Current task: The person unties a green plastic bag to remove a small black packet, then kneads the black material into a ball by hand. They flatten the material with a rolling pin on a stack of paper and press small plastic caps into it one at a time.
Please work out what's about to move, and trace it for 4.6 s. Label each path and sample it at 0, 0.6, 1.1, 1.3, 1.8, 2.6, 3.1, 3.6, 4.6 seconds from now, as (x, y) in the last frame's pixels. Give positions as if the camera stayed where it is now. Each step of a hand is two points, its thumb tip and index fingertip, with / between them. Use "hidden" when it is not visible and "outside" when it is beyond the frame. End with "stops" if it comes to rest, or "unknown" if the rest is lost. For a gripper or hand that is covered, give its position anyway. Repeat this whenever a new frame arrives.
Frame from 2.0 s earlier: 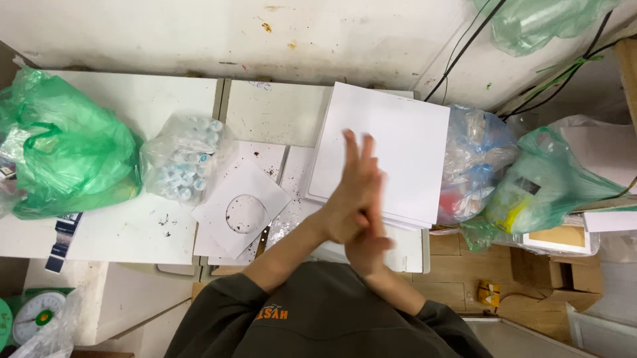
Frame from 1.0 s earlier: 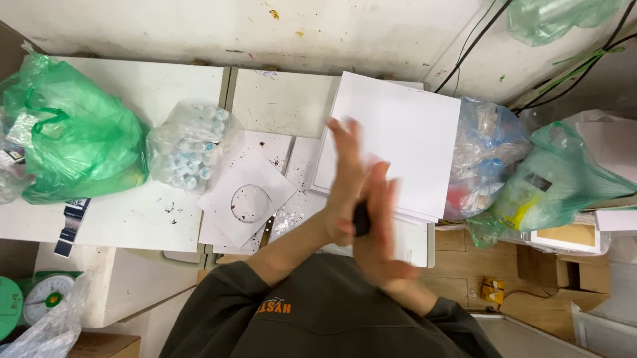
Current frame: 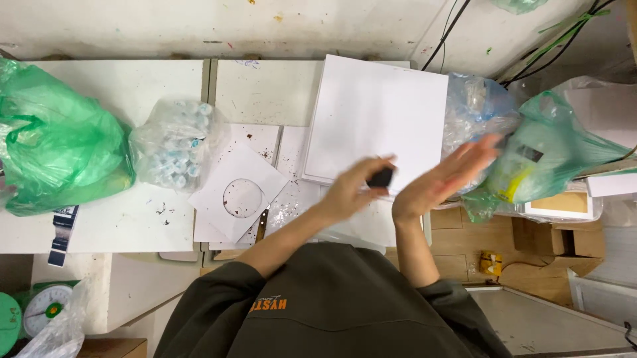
black dough lump: (379, 177) (375, 169) (373, 164) (372, 163) (378, 167) (376, 157) (379, 154) (378, 154) (369, 147)
translucent white rolling pin: hidden (340, 258) (358, 252) (401, 197) (385, 166) (381, 149) (382, 155) (381, 185) (423, 152)
left hand: (388, 195)/(390, 159) (407, 156)/(395, 121) (404, 151)/(389, 118) (403, 116)/(387, 95) (378, 136)/(365, 112) (377, 114)/(364, 89) (375, 128)/(363, 106) (376, 150)/(380, 129) (359, 137)/(359, 128)
right hand: (432, 181)/(473, 157) (346, 257)/(341, 250) (349, 263)/(346, 254) (406, 213)/(408, 195) (398, 153)/(404, 136) (396, 126)/(410, 108) (399, 140)/(415, 121) (390, 190)/(395, 179) (428, 168)/(443, 159)

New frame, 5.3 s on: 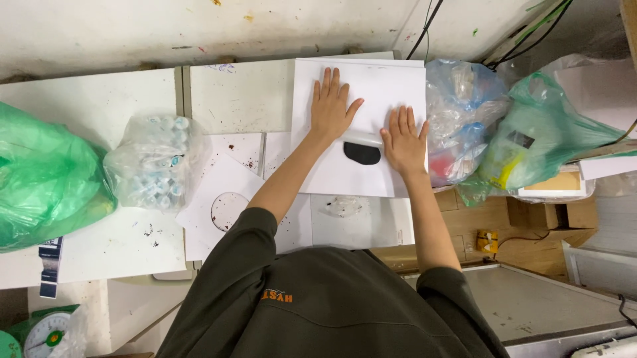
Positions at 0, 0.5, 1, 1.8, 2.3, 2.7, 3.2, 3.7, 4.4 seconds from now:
black dough lump: (362, 149) (359, 150) (364, 149) (364, 140) (366, 134) (367, 135) (361, 134) (360, 141) (360, 131)
translucent white rolling pin: (366, 138) (362, 157) (364, 170) (368, 133) (368, 119) (368, 132) (363, 157) (352, 182) (381, 149)
left hand: (360, 101)/(345, 86) (342, 132)/(338, 109) (348, 177)/(336, 137) (361, 117)/(347, 81) (363, 92)/(341, 71) (359, 118)/(344, 91) (349, 151)/(336, 133) (363, 141)/(368, 124) (349, 117)/(339, 105)
right hand: (383, 130)/(395, 109) (379, 165)/(394, 140) (381, 188)/(388, 168) (391, 145)/(387, 129) (385, 105)/(390, 85) (387, 134)/(398, 109) (389, 173)/(391, 151) (383, 180)/(381, 167) (406, 156)/(408, 143)

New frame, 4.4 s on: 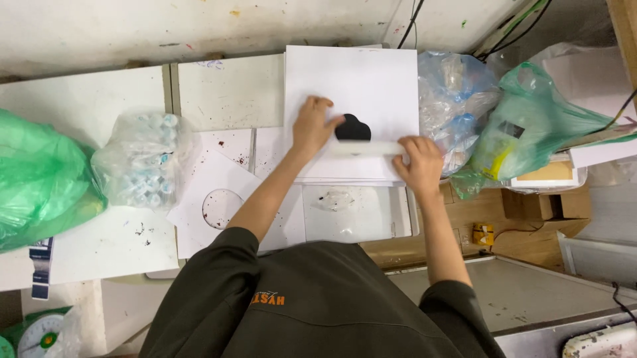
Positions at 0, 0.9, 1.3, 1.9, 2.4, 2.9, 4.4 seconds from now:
black dough lump: (352, 130) (354, 130) (352, 128) (351, 133) (351, 150) (352, 147) (377, 147)
translucent white rolling pin: (373, 148) (356, 116) (353, 127) (349, 145) (345, 167) (334, 202) (335, 203)
left hand: (340, 117)/(330, 105) (338, 91)/(329, 69) (334, 110)/(331, 87) (331, 149)/(328, 120) (330, 199)/(325, 153) (325, 162)/(322, 143) (367, 152)/(369, 127)
right hand: (398, 154)/(400, 141) (364, 90)/(369, 70) (368, 112)/(376, 91) (364, 149)/(380, 122) (358, 179)/(375, 151) (367, 207)/(354, 199) (385, 140)/(390, 124)

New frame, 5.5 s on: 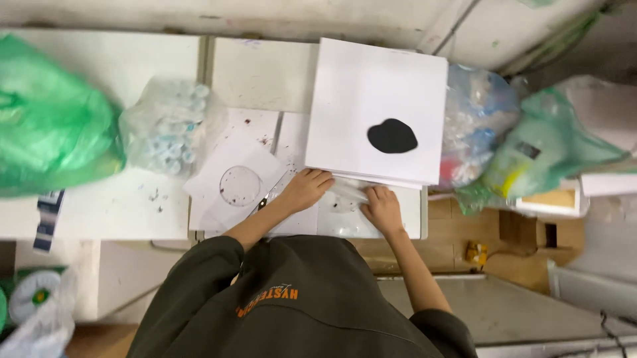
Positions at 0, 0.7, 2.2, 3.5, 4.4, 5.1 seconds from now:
translucent white rolling pin: (346, 190) (392, 129) (388, 147) (366, 190) (350, 182) (350, 182)
clear bag of blue-and-white letter stamps: (172, 126) (172, 126) (172, 126) (172, 126) (144, 117) (124, 117)
left hand: (323, 189)/(331, 181) (371, 141)/(375, 110) (352, 173)/(369, 144) (231, 182)/(226, 172) (159, 133)/(148, 107) (144, 119)/(140, 95)
right hand: (364, 205)/(365, 191) (406, 147)/(412, 124) (399, 175)/(406, 151) (377, 201)/(378, 198) (214, 122)/(200, 81) (184, 171)/(173, 167)

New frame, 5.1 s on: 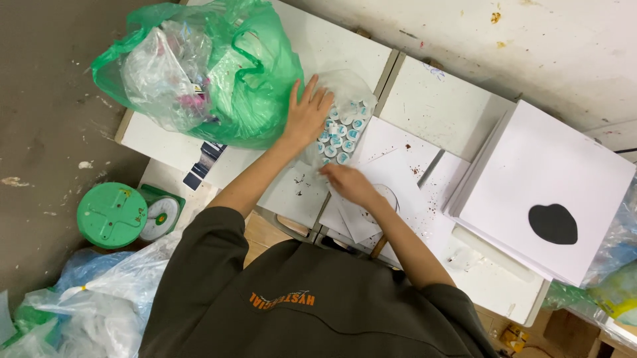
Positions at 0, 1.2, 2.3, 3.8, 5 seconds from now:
clear bag of blue-and-white letter stamps: (338, 121) (336, 124) (328, 134) (348, 109) (345, 113)
left hand: (318, 120)/(331, 100) (323, 114)/(326, 106) (307, 145)/(294, 140) (331, 100)/(335, 86) (324, 85)/(324, 83)
right hand: (329, 178)/(322, 171) (369, 116)/(365, 102) (353, 131)/(334, 115) (378, 138)/(380, 135) (354, 148)/(354, 136)

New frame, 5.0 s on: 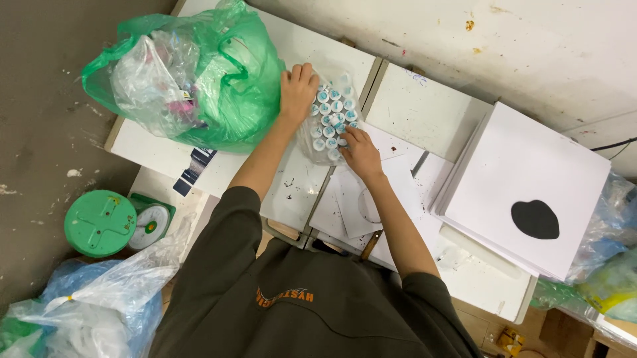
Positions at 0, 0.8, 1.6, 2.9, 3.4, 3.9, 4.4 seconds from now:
clear bag of blue-and-white letter stamps: (330, 115) (333, 112) (338, 134) (337, 138) (334, 136) (330, 141) (329, 142)
small blue-and-white letter stamp: hidden hidden hidden (347, 145) (353, 133) (361, 167) (358, 171)
left hand: (310, 89)/(311, 86) (304, 87)/(305, 81) (316, 114)/(320, 101) (314, 160)/(312, 143) (315, 164)/(309, 143) (319, 184)/(305, 166) (317, 177)/(308, 157)
right hand: (341, 150)/(341, 138) (342, 149)/(344, 136) (359, 159)/(357, 152) (351, 151)/(349, 139) (346, 139)/(354, 127) (357, 173)/(356, 161) (355, 176)/(357, 167)

